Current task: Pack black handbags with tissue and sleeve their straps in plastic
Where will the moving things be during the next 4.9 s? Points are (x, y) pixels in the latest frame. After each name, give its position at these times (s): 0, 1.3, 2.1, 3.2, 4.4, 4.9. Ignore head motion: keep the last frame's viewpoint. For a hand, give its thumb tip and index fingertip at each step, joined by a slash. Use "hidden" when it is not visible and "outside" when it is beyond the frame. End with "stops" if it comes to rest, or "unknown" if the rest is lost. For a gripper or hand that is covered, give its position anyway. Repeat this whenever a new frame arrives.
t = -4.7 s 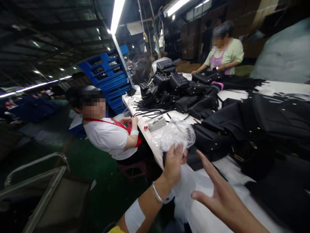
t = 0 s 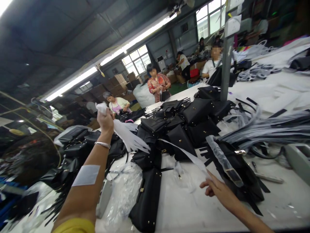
bundle of long translucent plastic sleeves: (124, 133) (169, 169) (180, 176) outside outside outside
single translucent plastic sleeve: (190, 156) (173, 155) hidden hidden hidden hidden
bunch of black straps in plastic sleeves: (274, 129) (274, 129) (274, 129) (285, 121) (273, 129) (288, 125)
left hand: (109, 105)/(110, 109) (164, 139)/(167, 139) (164, 141)/(168, 140) (272, 130)/(269, 140) (282, 140)/(274, 142) outside
right hand: (205, 178)/(202, 170) (167, 141)/(167, 141) (168, 149)/(167, 144) outside/(307, 136) outside outside

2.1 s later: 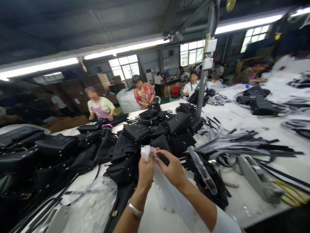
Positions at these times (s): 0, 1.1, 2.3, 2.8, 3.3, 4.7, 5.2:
bundle of long translucent plastic sleeves: (167, 191) (267, 166) (272, 175) (294, 153) (261, 159) (265, 166) (262, 166)
bunch of black straps in plastic sleeves: (237, 144) (237, 138) (230, 143) (238, 141) stops
left hand: (153, 151)/(156, 150) (235, 144)/(233, 152) (238, 153)/(233, 154) (280, 132)/(271, 130) (235, 148)/(234, 145) (227, 149)/(225, 148) (228, 150)/(225, 149)
right hand: (156, 160)/(154, 154) (252, 146)/(250, 150) (269, 155)/(256, 148) (301, 171)/(286, 169) (303, 175)/(296, 171) outside/(304, 177) (302, 163)/(288, 154)

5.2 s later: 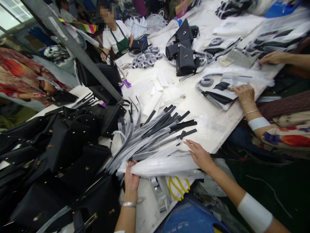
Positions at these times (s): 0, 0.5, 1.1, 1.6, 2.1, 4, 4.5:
bundle of long translucent plastic sleeves: (164, 166) (164, 167) (166, 166) (164, 167) (164, 166) hidden outside
right hand: (192, 150)/(185, 143) (179, 141)/(179, 142) (183, 145)/(181, 145) (184, 147)/(184, 149) (194, 150)/(192, 150) unknown

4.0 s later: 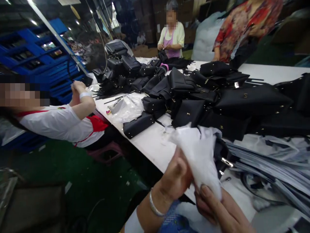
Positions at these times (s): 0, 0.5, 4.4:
bundle of long translucent plastic sleeves: (203, 172) (135, 155) (160, 61)
left hand: (185, 160)/(197, 140) (137, 166)/(146, 160) (162, 72)/(163, 71)
right hand: (200, 186)/(205, 206) (130, 156)/(130, 162) (163, 62)/(164, 62)

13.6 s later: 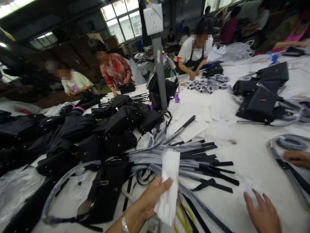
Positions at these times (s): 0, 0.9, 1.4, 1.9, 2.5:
small stack of white tissue sheets: (169, 186) outside outside (41, 197) (65, 189)
left hand: (172, 179)/(175, 182) outside outside (39, 197)/(49, 196) (62, 195)/(65, 187)
right hand: (244, 191)/(251, 184) outside/(82, 219) outside outside/(56, 232) (59, 194)/(63, 191)

